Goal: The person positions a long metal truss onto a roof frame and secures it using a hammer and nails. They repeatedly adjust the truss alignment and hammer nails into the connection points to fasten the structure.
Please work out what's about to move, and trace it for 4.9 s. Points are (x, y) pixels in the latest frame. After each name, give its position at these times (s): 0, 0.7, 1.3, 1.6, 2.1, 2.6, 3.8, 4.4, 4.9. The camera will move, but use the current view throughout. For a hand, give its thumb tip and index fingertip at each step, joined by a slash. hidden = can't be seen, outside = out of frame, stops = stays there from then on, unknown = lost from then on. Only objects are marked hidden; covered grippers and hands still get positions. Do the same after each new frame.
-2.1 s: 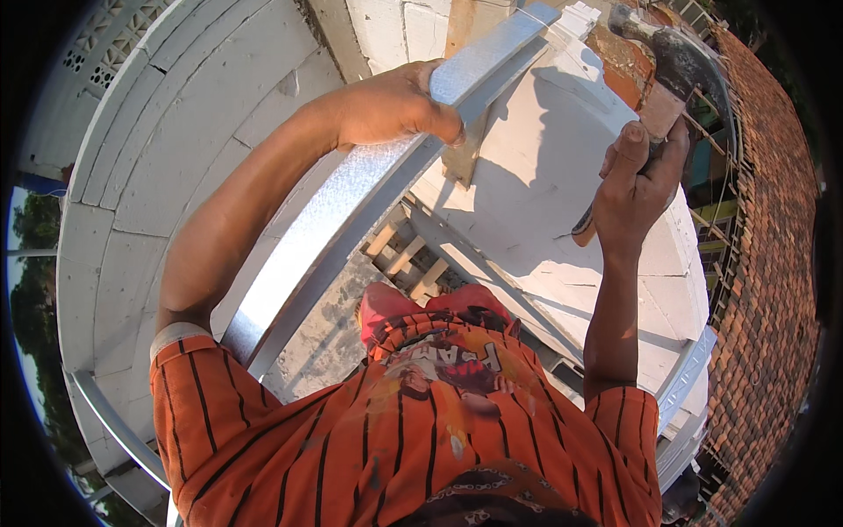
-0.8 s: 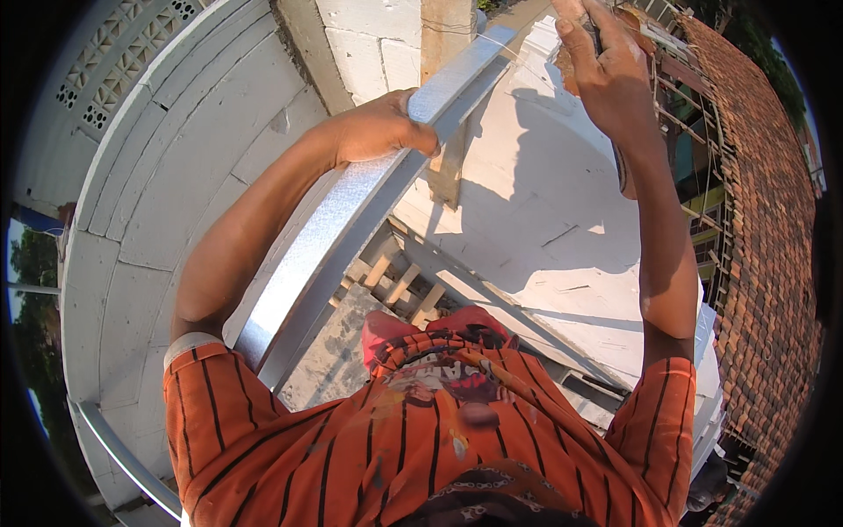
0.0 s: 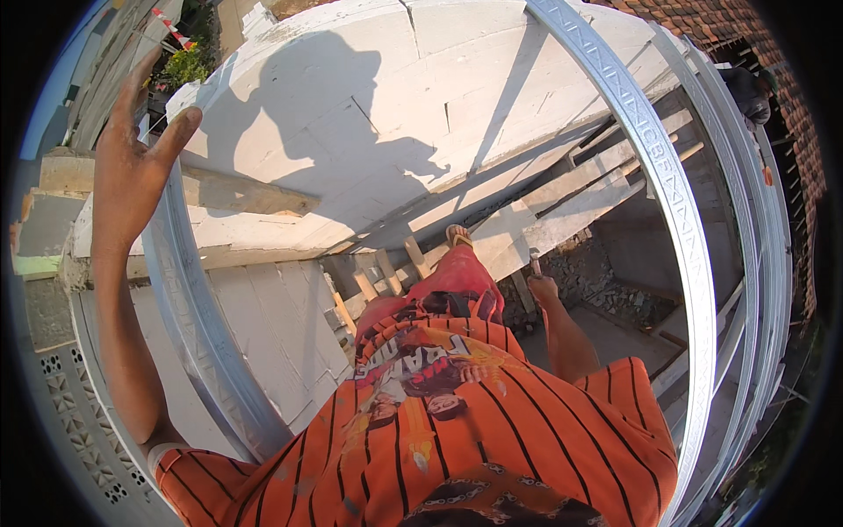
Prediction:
claw hammer: (535, 265) (554, 302) (568, 298) hidden hidden hidden (680, 204) (657, 184) (650, 196)
long silver metal truss beam: (672, 191) (672, 191) (672, 191) (641, 157) (631, 135) (619, 142) (637, 172) (629, 162) (620, 162)
left hand: (194, 119)/(168, 62) (459, 42)/(469, 41) (488, 44)/(488, 35) (582, 83)/(564, 83) (563, 65)/(579, 56) (545, 79)/(571, 65) (552, 75)/(574, 58) (540, 49)/(560, 45) (520, 51)/(549, 43)
right hand: (530, 278)/(532, 286) (544, 310)/(543, 314) (559, 297)/(559, 298) (564, 303)/(564, 304) (577, 300)/(577, 301) (580, 306)/(580, 307) (659, 211)/(660, 194) (657, 195)/(663, 176) (649, 208)/(658, 183)

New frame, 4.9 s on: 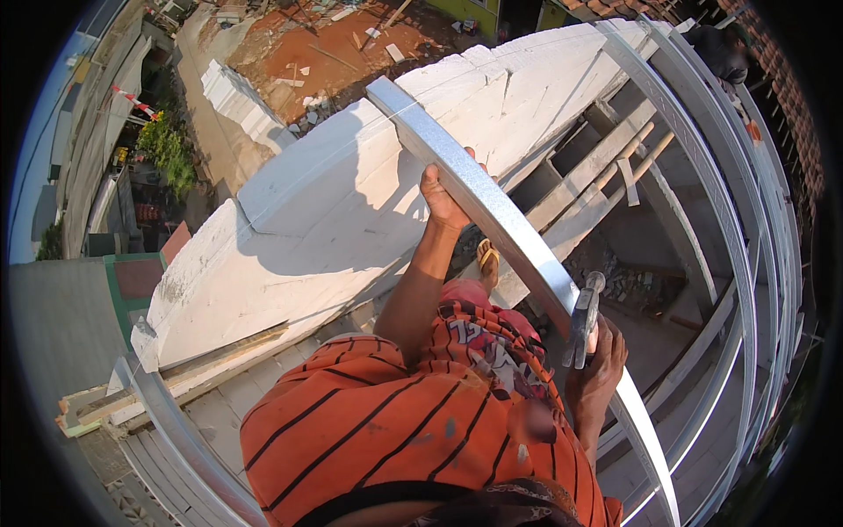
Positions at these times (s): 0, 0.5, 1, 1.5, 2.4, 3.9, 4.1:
claw hammer: (586, 329) (577, 334) (574, 317) (564, 315) (567, 314) (597, 229) (613, 229)
long silver metal truss beam: (553, 290) (551, 287) (606, 352) (622, 388) (609, 382) (519, 216) (531, 202)
left hand: (423, 170)/(457, 144) (446, 202)/(427, 180) (531, 206)/(531, 204) (528, 202)/(525, 199) (532, 202)/(530, 202) (550, 213)/(554, 195) (545, 205)/(549, 185)
right hand: (584, 341)/(597, 314) (580, 338)/(595, 313) (579, 331)/(596, 303) (572, 323)/(587, 297) (578, 323)/(588, 296) (592, 253)/(588, 236) (603, 238)/(601, 238)

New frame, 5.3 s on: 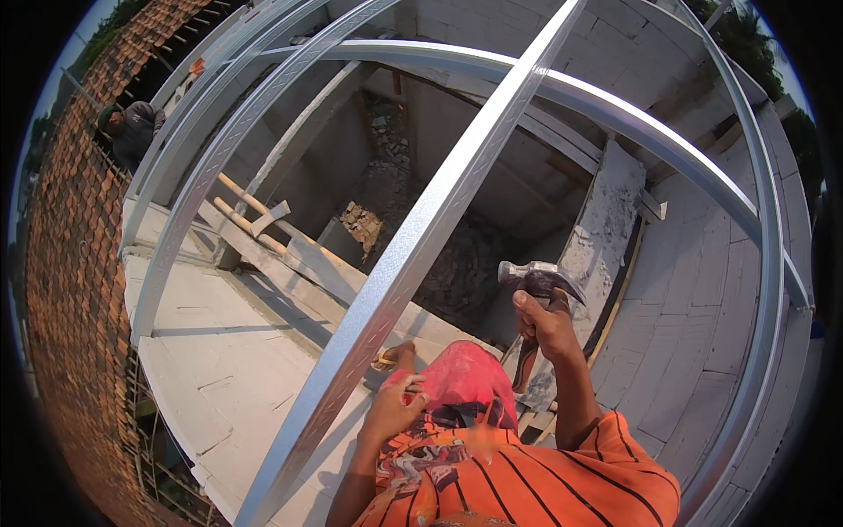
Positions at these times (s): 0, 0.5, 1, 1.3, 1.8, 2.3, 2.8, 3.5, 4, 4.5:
claw hammer: (535, 310) (517, 417) (514, 396) (512, 385) (378, 260) (188, 223) (174, 227) stops
long silver metal truss beam: (244, 125) (244, 125) (244, 125) (244, 125) (244, 125) (244, 125) (247, 221) (244, 235) (234, 233) (222, 241)
left hand: (423, 398)/(419, 381) (333, 435)/(329, 432) (327, 432)/(324, 433) (277, 386)/(277, 386) (155, 355)/(150, 353) (133, 355)/(135, 357) (148, 347)/(163, 349) (144, 342)/(159, 342) stops
right hand: (514, 297)/(518, 298) (509, 403)/(511, 407) (498, 438)/(499, 442) (503, 388)/(504, 392) (368, 267)/(372, 262) (183, 237)/(190, 234) (175, 236)/(173, 235) (177, 241)/(184, 240) stops

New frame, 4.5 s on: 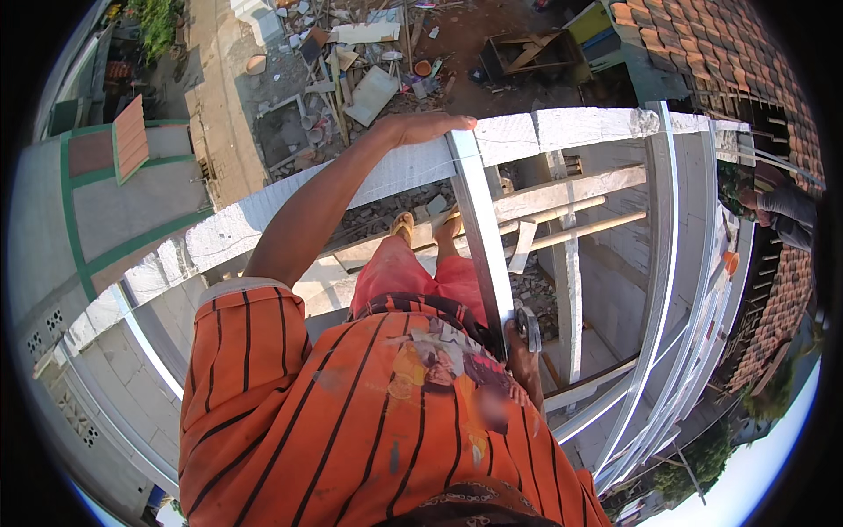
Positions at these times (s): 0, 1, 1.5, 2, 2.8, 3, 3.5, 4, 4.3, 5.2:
claw hammer: (527, 335) (520, 337) (586, 366) (626, 91) (627, 71) (629, 84) (628, 89) (630, 85) (639, 98) (639, 91)
long silver metal truss beam: (497, 296) (511, 368) (518, 365) stops
left hand: (470, 124)/(469, 124) (464, 124)/(464, 111) (561, 170)/(570, 135) (605, 115)/(601, 101) (616, 83)/(614, 80) (617, 88)/(619, 84) (615, 87)/(614, 86) (617, 86)/(617, 85) (624, 95)/(622, 94) (627, 91)/(626, 91)
right hand: (511, 324)/(514, 314) (519, 327)/(522, 322) (613, 337)/(617, 320) (577, 231)/(590, 212) (529, 314)/(528, 308) (532, 312)/(532, 305) (585, 276)/(587, 269) (555, 290)/(557, 284) (546, 293)/(549, 287) (537, 297)/(539, 290)

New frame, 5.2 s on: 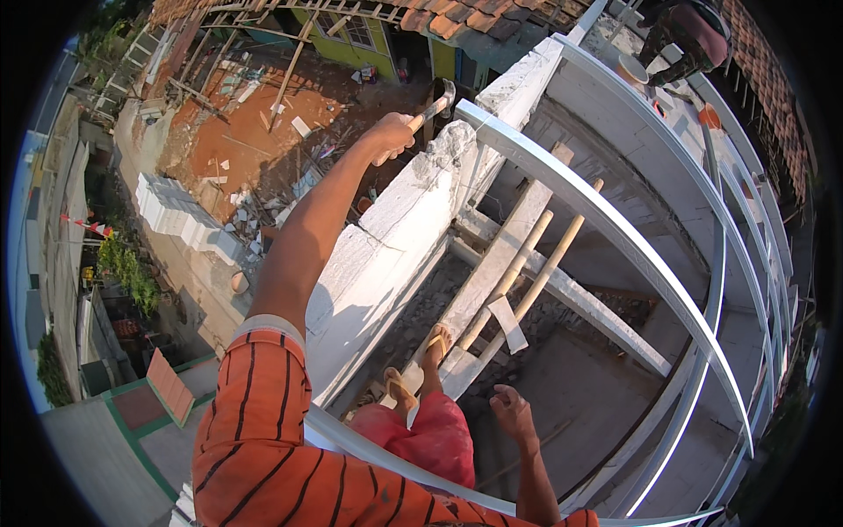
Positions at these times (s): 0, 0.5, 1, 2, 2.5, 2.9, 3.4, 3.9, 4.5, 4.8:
claw hammer: (421, 120) (397, 116) (420, 131) (377, 131) (356, 309) (368, 522) (259, 424) (221, 430) (223, 427) (227, 425)
left hand: (410, 137)/(413, 136) (394, 145)/(400, 127) (406, 149)/(412, 126) (380, 154)/(384, 141) (366, 389)/(366, 351) outside/(374, 499) (214, 526)/outside (234, 524)/(225, 523) outside/(219, 515) outside/(214, 517)
right hand: (496, 399)/(500, 387) (490, 394)/(495, 382) (498, 390)/(503, 380) (576, 326)/(587, 307) (599, 303)/(594, 247) (365, 505)/(359, 473) (267, 433)/(259, 408) (233, 438)/(219, 417) (239, 428)/(216, 416) (241, 425)/(220, 411)

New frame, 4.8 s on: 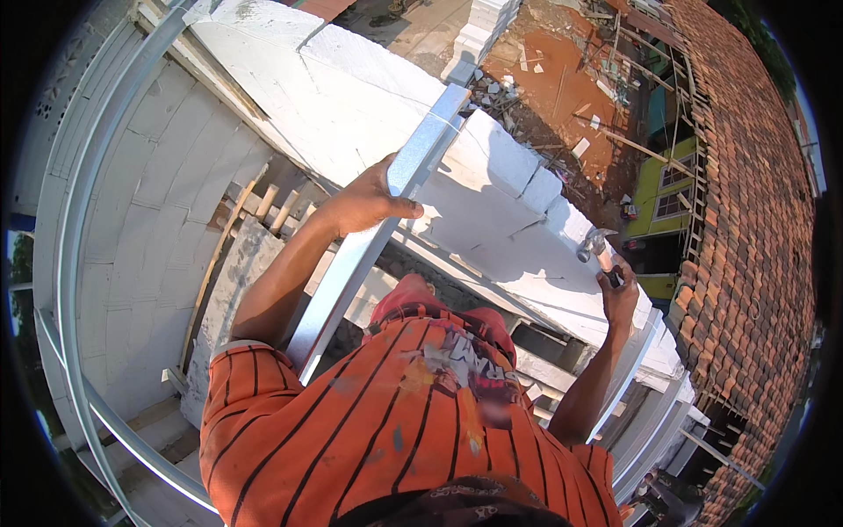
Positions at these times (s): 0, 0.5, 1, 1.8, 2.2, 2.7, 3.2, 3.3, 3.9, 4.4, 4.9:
long silver metal truss beam: (336, 290) (368, 218) (376, 214) (367, 236) (362, 242) (360, 248) (373, 213) (380, 211) (389, 201) (363, 241) (360, 244)
left hand: (424, 212)/(416, 159) (387, 203)/(391, 176) (383, 200)/(387, 181) (415, 199)/(423, 165) (427, 186)/(434, 148) (424, 178)/(433, 156) (401, 133)/(427, 144) (409, 131)/(429, 139) (412, 124)/(428, 140) (433, 139)/(450, 146) (435, 137)/(448, 141)
right hand: (602, 277)/(617, 259) (599, 313)/(621, 308) (575, 428)/(586, 441) (578, 424)/(592, 441) (579, 423)/(593, 440) (584, 425)/(596, 440) (576, 419)/(591, 432) (574, 422)/(590, 434) (570, 418)/(590, 432) (584, 423)/(600, 434) (583, 423)/(600, 436)

